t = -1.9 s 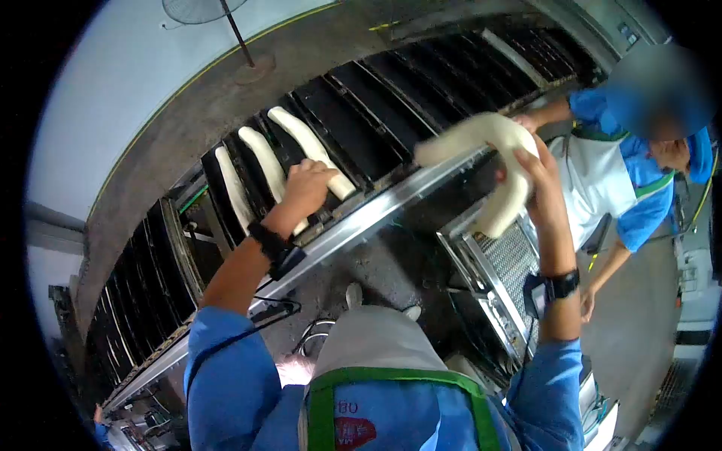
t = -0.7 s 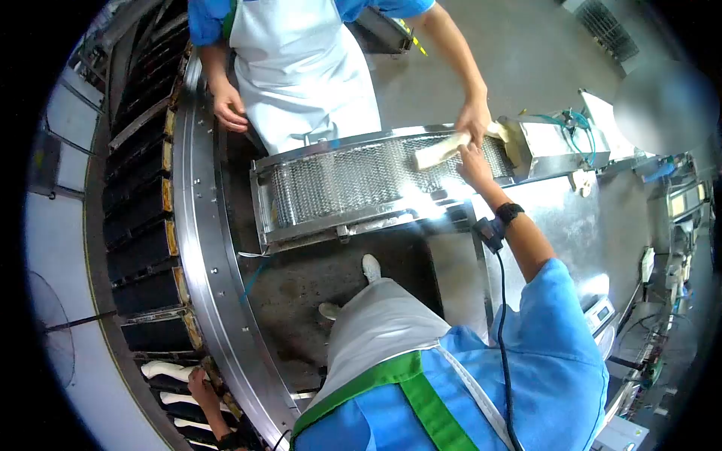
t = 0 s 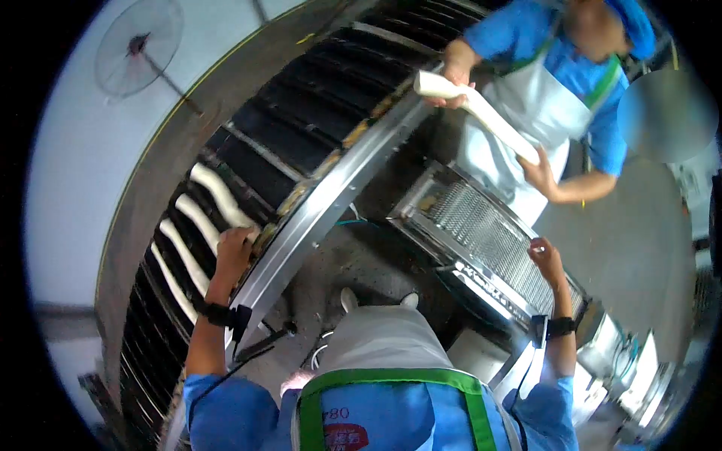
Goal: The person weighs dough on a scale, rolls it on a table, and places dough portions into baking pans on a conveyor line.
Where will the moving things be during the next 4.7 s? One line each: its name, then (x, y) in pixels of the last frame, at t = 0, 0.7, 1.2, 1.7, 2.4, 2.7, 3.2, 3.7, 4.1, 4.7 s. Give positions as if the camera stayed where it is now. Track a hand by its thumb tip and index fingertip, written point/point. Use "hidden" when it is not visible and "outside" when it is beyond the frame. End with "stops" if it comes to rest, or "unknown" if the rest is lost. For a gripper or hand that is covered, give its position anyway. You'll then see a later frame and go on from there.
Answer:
white dough log: (479, 109) (479, 109) (259, 175) (256, 172) (240, 167) stops
left hand: (247, 244)/(251, 232) (216, 205)/(223, 187) (239, 183)/(250, 174) (245, 178)/(253, 167) (260, 187)/(264, 181) (299, 154)/(295, 148) (331, 177)/(330, 142) (341, 184)/(340, 147) (341, 186)/(338, 147) (337, 194)/(337, 151)
right hand: (530, 251)/(533, 243) (425, 237)/(427, 224) (377, 244)/(380, 232) (391, 256)/(395, 244) (429, 277)/(433, 267) (495, 308)/(502, 297) (543, 332)/(549, 332) (567, 330)/(580, 317) (570, 319)/(576, 304) (574, 311)/(575, 306)

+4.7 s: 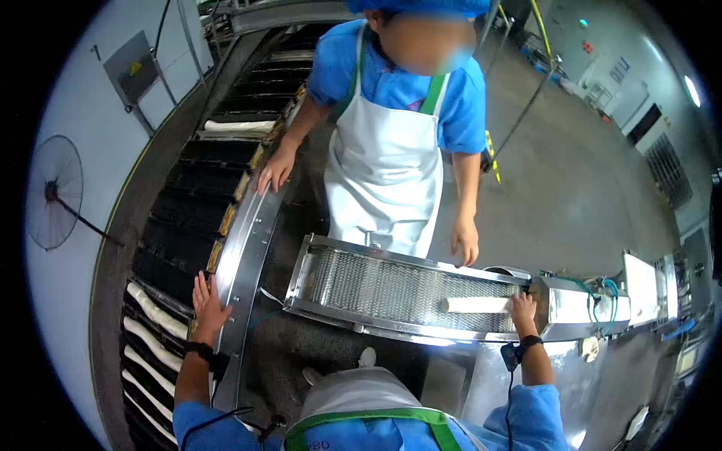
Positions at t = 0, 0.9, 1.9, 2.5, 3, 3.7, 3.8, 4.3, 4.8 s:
white dough log: (483, 304) (436, 286) (223, 197) stops
white dough log: hidden hidden hidden hidden hidden (518, 298) (518, 298) (510, 302) (458, 231)
black multi-slot baking pan: (257, 96) (257, 96) (257, 96) (235, 167) (246, 176) (244, 174) (247, 171) (244, 167) (231, 169)
left hand: (226, 312)/(209, 278) (221, 307)/(204, 286) (216, 246)/(206, 236) (225, 234)/(211, 235) (218, 234)/(202, 235) (213, 231)/(206, 238) (217, 231)/(211, 237) (227, 231)/(205, 231) (224, 238)/(204, 234)
right hand: (515, 304)/(514, 298) (455, 291)/(456, 283) (226, 169)/(233, 168) (386, 244)/(387, 245) (454, 292)/(460, 294) (496, 304)/(502, 309) (511, 304)/(513, 309) (518, 297)/(519, 302) (479, 237)/(479, 240)

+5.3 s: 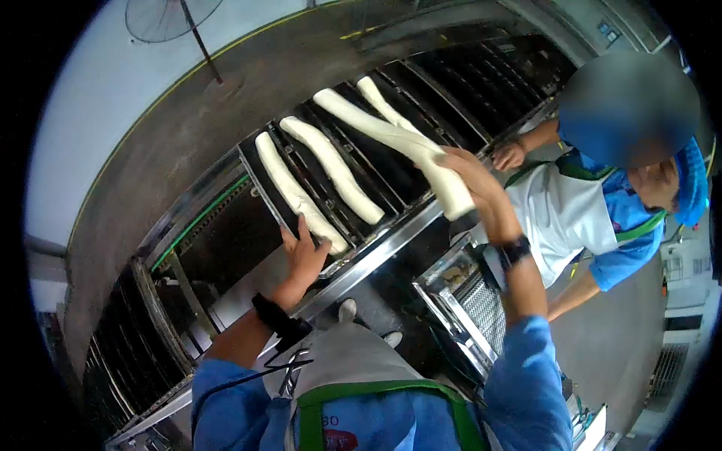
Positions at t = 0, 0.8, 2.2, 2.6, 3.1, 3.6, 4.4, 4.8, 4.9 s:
white dough log: (400, 141) (303, 154) (303, 154) (303, 154) (303, 154) (303, 154) (303, 154) hidden hidden
white dough log: hidden hidden (551, 360) (563, 240) (401, 125) (406, 124) (407, 133) (426, 150) (459, 154)
black multi-slot baking pan: (367, 147) (368, 151) (322, 183) (323, 164) (316, 169) (314, 174) (314, 174) hidden hidden
left hand: (328, 243)/(297, 216) (325, 243)/(299, 215) (348, 248)/(342, 229) (396, 215)/(393, 198) (362, 210)/(358, 193) (384, 132)/(380, 122) (364, 115)/(364, 107) (370, 142)/(369, 142) (398, 130)/(394, 130)
right hand: (438, 165)/(427, 160) (431, 226)/(435, 208) (557, 371)/(562, 365) (576, 237)/(570, 228) (412, 154)/(414, 140) (418, 180)/(412, 167) (512, 179)/(509, 171) (544, 203)/(541, 198) (549, 220)/(548, 214)

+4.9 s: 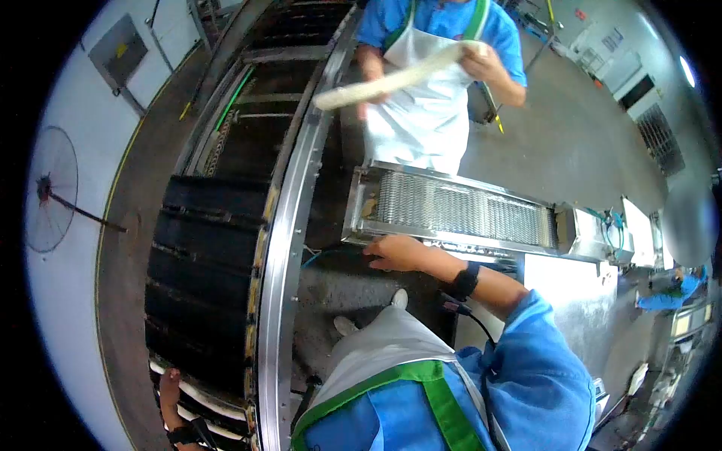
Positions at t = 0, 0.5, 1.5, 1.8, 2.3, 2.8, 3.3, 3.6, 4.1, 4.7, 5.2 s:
white dough log: hidden hidden (567, 236) (567, 236) (567, 236) (567, 236) (544, 223) (533, 221) (505, 197) (230, 64) (227, 145)
left hand: (177, 377)/(178, 376) (309, 221)/(308, 210) (380, 155)/(380, 156) (354, 188)/(350, 188) (337, 207)/(334, 201) (332, 226)/(329, 222) (370, 211)/(367, 207) (370, 216)/(366, 212) (328, 224)/(325, 218) (281, 223)/(267, 207) (281, 224)/(271, 212)
right hand: (374, 272)/(368, 259) (505, 262)/(506, 253) (552, 244)/(549, 243) (545, 254)/(544, 252) (553, 250)/(560, 238) (534, 249)/(540, 228) (519, 226)/(521, 215) (515, 222)/(516, 209) (525, 209)/(518, 201) (233, 66)/(239, 66) (268, 132)/(269, 133)

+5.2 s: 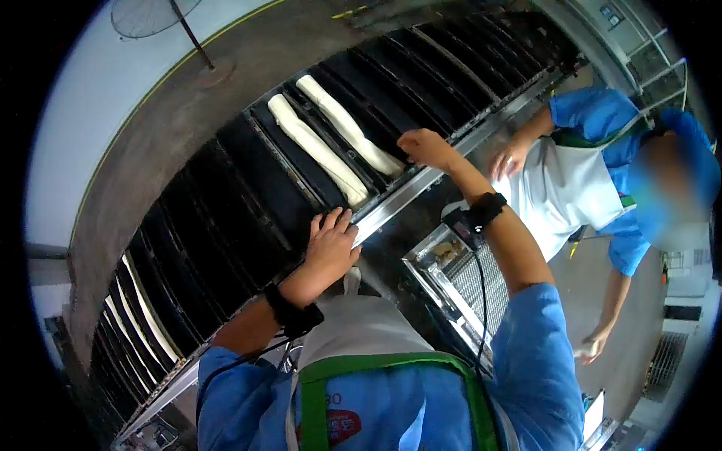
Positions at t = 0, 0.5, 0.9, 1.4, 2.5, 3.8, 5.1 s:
white dough log: (347, 126) (344, 124) (328, 137) stops
white dough log: hidden hidden hidden hidden (581, 298) (355, 111) (236, 129)
black multi-slot baking pan: (384, 107) (381, 107) (386, 114) (379, 114) (367, 138) (343, 111) (321, 126)
left hand: (357, 250)/(354, 230) (362, 233)/(363, 209) (356, 220)/(355, 216) (338, 217)/(333, 216) (305, 231)/(306, 227) (301, 223)/(303, 220) (305, 198)/(297, 193)
right hand: (399, 147)/(397, 146) (391, 168)/(394, 160) (498, 298)/(497, 289) (518, 367)/(517, 367) (625, 309)/(635, 291) (346, 110)/(362, 102) (522, 340)/(522, 341)

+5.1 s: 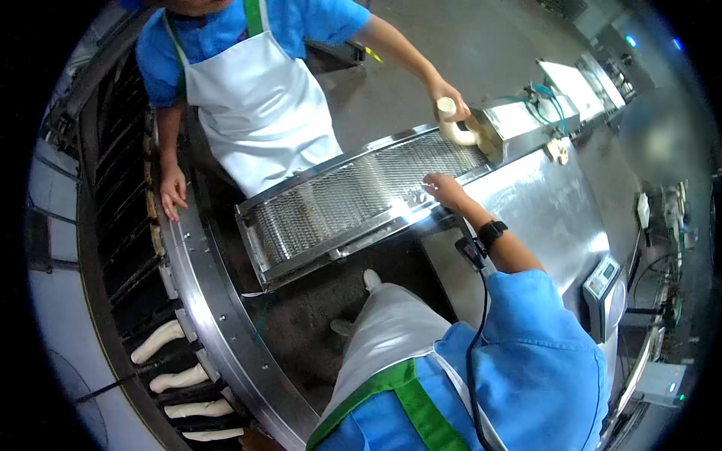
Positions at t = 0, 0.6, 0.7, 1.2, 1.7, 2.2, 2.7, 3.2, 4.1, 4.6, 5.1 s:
white dough log: (453, 129) (453, 129) (453, 129) (453, 129) (453, 129) (162, 356) (168, 359) (174, 378) (174, 378) hidden hidden
white dough log: hidden hidden hidden hidden hidden hidden (453, 142) (417, 95) (146, 188) (163, 200) (165, 176)
black multi-slot baking pan: (183, 377) (183, 393) (192, 425) (185, 410) (193, 419) (188, 412) (188, 412) (188, 412) (188, 412) hidden hidden
left hand: (238, 408)/(235, 411) (224, 403)/(220, 409) (221, 399)/(222, 403) (212, 393)/(202, 388) (198, 386)/(187, 381) (183, 359)/(174, 349) (188, 371)/(185, 362) (179, 281)/(176, 276) (175, 215)/(168, 212) (191, 210)/(187, 209) (194, 207)/(189, 208)
right hand: (423, 188)/(426, 183) (443, 164)/(449, 154) (444, 164)/(450, 153) (459, 158)/(459, 141) (449, 143)/(444, 130) (432, 150)/(428, 129) (423, 155)/(425, 139) (428, 66)/(427, 56) (168, 169)/(162, 162) (189, 209)/(183, 208) (203, 180)/(193, 177)

